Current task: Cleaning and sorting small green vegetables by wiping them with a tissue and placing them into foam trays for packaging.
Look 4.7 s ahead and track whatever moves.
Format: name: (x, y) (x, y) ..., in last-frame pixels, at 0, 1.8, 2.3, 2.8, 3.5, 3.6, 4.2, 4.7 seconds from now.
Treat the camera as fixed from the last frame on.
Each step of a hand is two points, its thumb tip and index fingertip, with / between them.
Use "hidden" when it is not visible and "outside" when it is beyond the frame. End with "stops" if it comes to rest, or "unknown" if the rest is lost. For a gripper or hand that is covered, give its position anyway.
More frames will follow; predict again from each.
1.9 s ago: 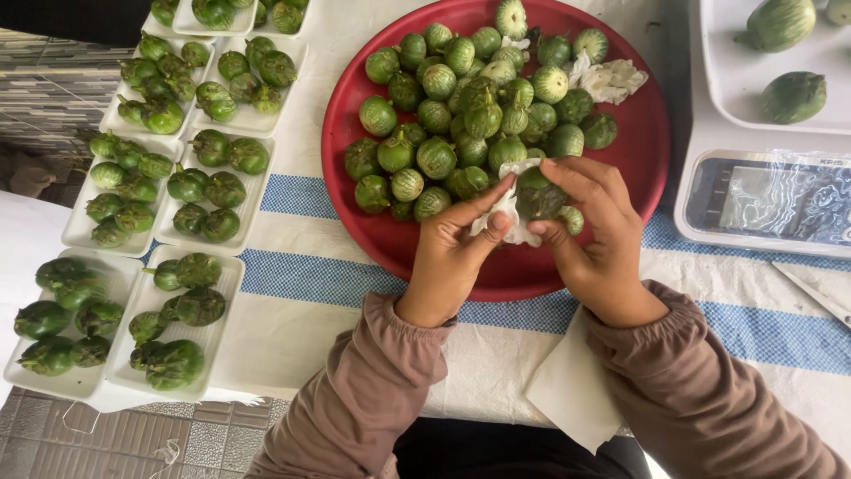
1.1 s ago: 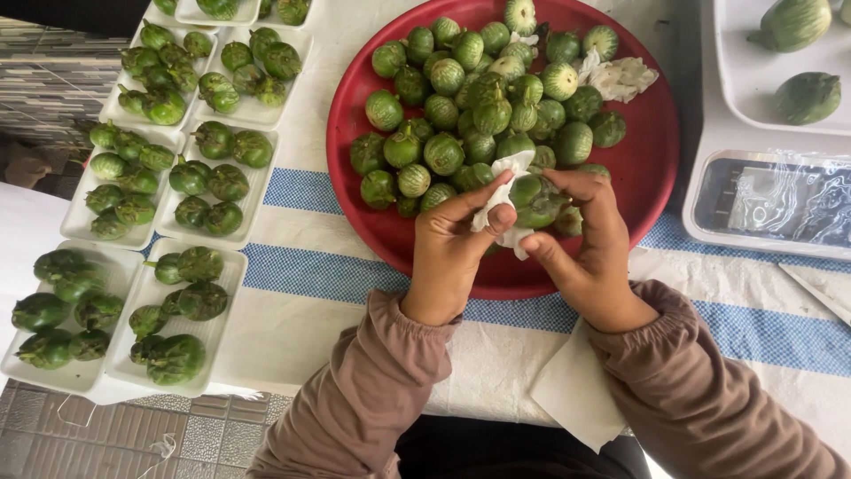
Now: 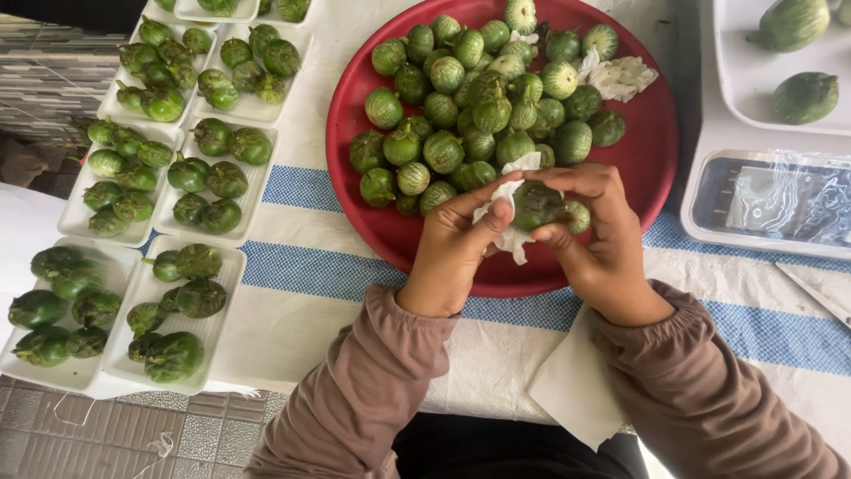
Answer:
crumpled white wiping tissue: (507, 209) (517, 251) (533, 218) (532, 217) (542, 198) (546, 198) (543, 206) (608, 459)
small green eggplant: (537, 205) hidden (846, 66) stops
small green eggplant: (589, 177) (589, 177) (589, 179) (603, 162) (528, 214) (526, 215) (522, 211) (639, 462)
left hand: (518, 199)/(519, 167) (516, 217)/(534, 222) (494, 195)/(523, 183) (493, 195)/(520, 186) (513, 214)/(537, 173) (505, 211)/(537, 174) (500, 205)/(529, 170) (621, 419)/(655, 420)

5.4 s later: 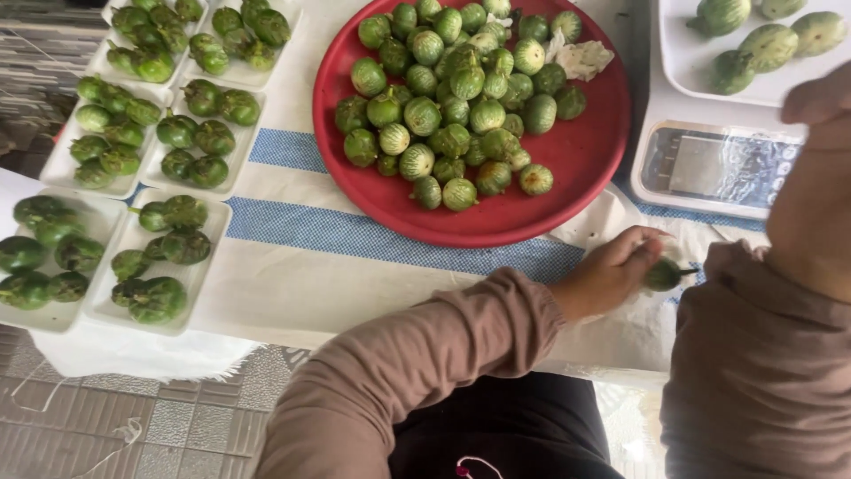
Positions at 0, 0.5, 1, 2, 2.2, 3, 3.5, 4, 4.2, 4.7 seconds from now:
crumpled white wiping tissue: (568, 247) (564, 141) (496, 149) (509, 163) (509, 156) (501, 144) (511, 149) (519, 149) (514, 146) (506, 145)
small green eggplant: (662, 274) (565, 134) (539, 112) (521, 126) (515, 127) (503, 124) (516, 121) (511, 135) (512, 124) (514, 123)
left hand: (659, 243)/(667, 249) (520, 132)/(547, 127) (514, 169)/(512, 127) (516, 167)/(519, 144) (516, 166)/(519, 150) (503, 150)/(506, 136) (520, 167)/(515, 142) (507, 165)/(524, 166) (509, 156)/(527, 158) (510, 154)/(518, 145)
right hand: (764, 146)/(759, 141) (657, 115)/(643, 78) (532, 188)/(536, 134) (526, 189)/(535, 140) (517, 188)/(540, 142) (503, 191)/(527, 143) (517, 173)/(539, 142) (527, 188)/(539, 149) (527, 186)/(555, 143) (516, 185)/(549, 149)

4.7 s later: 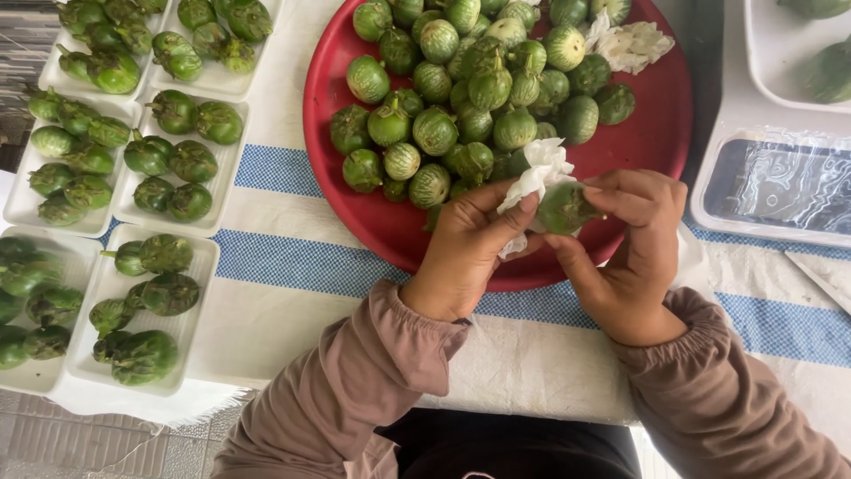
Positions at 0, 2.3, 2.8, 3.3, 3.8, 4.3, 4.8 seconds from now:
crumpled white wiping tissue: (535, 180) hidden hidden hidden (543, 186) (567, 175) (557, 186)
small green eggplant: (564, 208) hidden hidden hidden (529, 173) (543, 190) (531, 184)

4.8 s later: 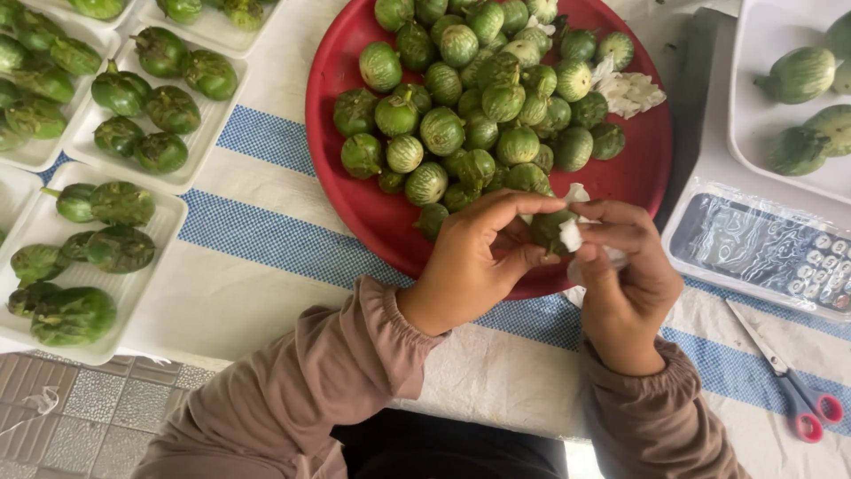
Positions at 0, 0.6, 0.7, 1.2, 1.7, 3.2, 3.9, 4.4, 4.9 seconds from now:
crumpled white wiping tissue: (577, 237) (581, 222) (578, 226) (571, 219) (574, 209) (576, 225) (587, 230) (580, 229) (586, 272)
small green eggplant: (552, 230) (555, 216) (552, 217) (543, 222) (572, 231) (557, 213) (570, 226) (560, 240) (568, 256)
left hand: (556, 245)/(562, 199) (564, 256)/(560, 186) (563, 248)/(557, 187) (558, 251)/(554, 196) (567, 265)/(558, 177) (553, 235)/(560, 192) (559, 252)/(558, 202) (567, 263)/(574, 209) (578, 276)/(587, 234)
right hand: (581, 242)/(579, 229) (586, 228)/(591, 220) (579, 233)/(584, 223) (581, 232)/(565, 233) (605, 229)/(606, 219) (589, 226)/(584, 225) (603, 228)/(607, 219) (587, 229)/(584, 220) (591, 230)/(575, 224)

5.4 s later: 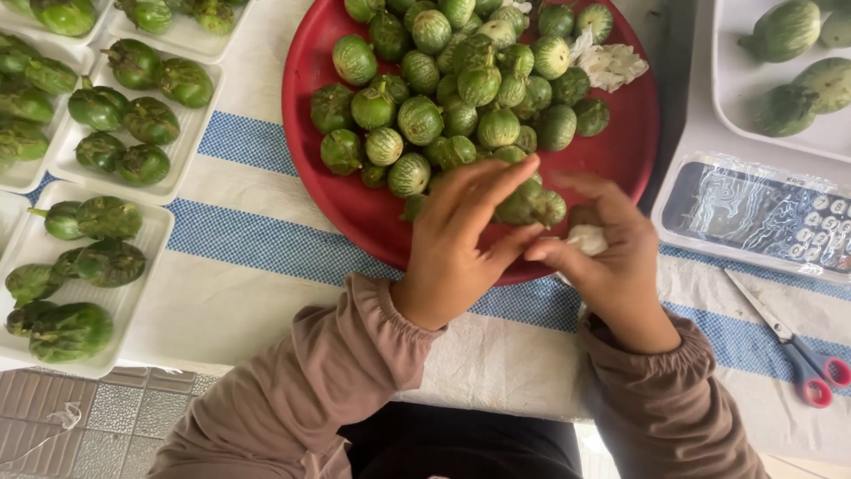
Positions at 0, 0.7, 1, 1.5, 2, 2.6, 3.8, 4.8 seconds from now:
crumpled white wiping tissue: (584, 242) hidden hidden hidden (588, 234) (608, 192) (557, 188) (565, 190)
small green eggplant: (547, 208) (778, 143) outside outside outside outside hidden hidden
left hand: (543, 226)/(529, 164) (512, 198)/(521, 183) (515, 209)/(517, 162) (521, 206)/(530, 177) (559, 239)/(546, 171) (562, 232)/(548, 165) (555, 225)/(536, 167) (561, 226)/(547, 166)

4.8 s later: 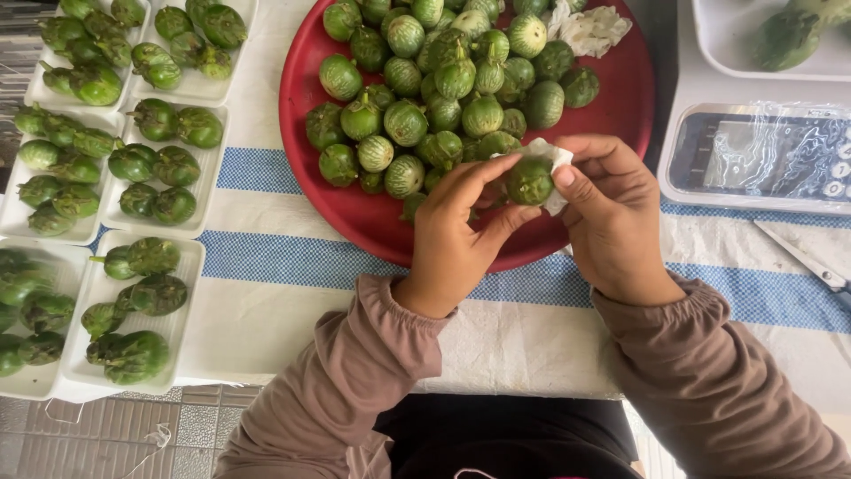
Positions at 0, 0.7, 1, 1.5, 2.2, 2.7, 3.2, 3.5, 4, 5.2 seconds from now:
crumpled white wiping tissue: (551, 169) (525, 171) (548, 182) (555, 168) (528, 157) (545, 179) (530, 160) (525, 161) (541, 154) (525, 157)
small green eggplant: (528, 181) (522, 198) (517, 195) (533, 180) (508, 176) (525, 183) (515, 185) (513, 188) (530, 178) (516, 190)
left hand: (544, 206)/(519, 150) (541, 217)/(529, 167) (539, 216)/(521, 148) (531, 201)/(517, 153) (528, 198)/(506, 141) (524, 200)/(519, 142) (529, 204)/(519, 149) (523, 204)/(525, 153) (523, 203)/(513, 151) (523, 205)/(518, 159)
right hand: (561, 167)/(565, 147) (529, 186)/(534, 179) (531, 194)/(541, 175) (564, 170)/(575, 165) (533, 187)/(530, 176) (548, 175)/(541, 169) (539, 187)/(527, 186) (542, 182)/(525, 188) (555, 171)/(547, 165) (540, 180)/(527, 183)

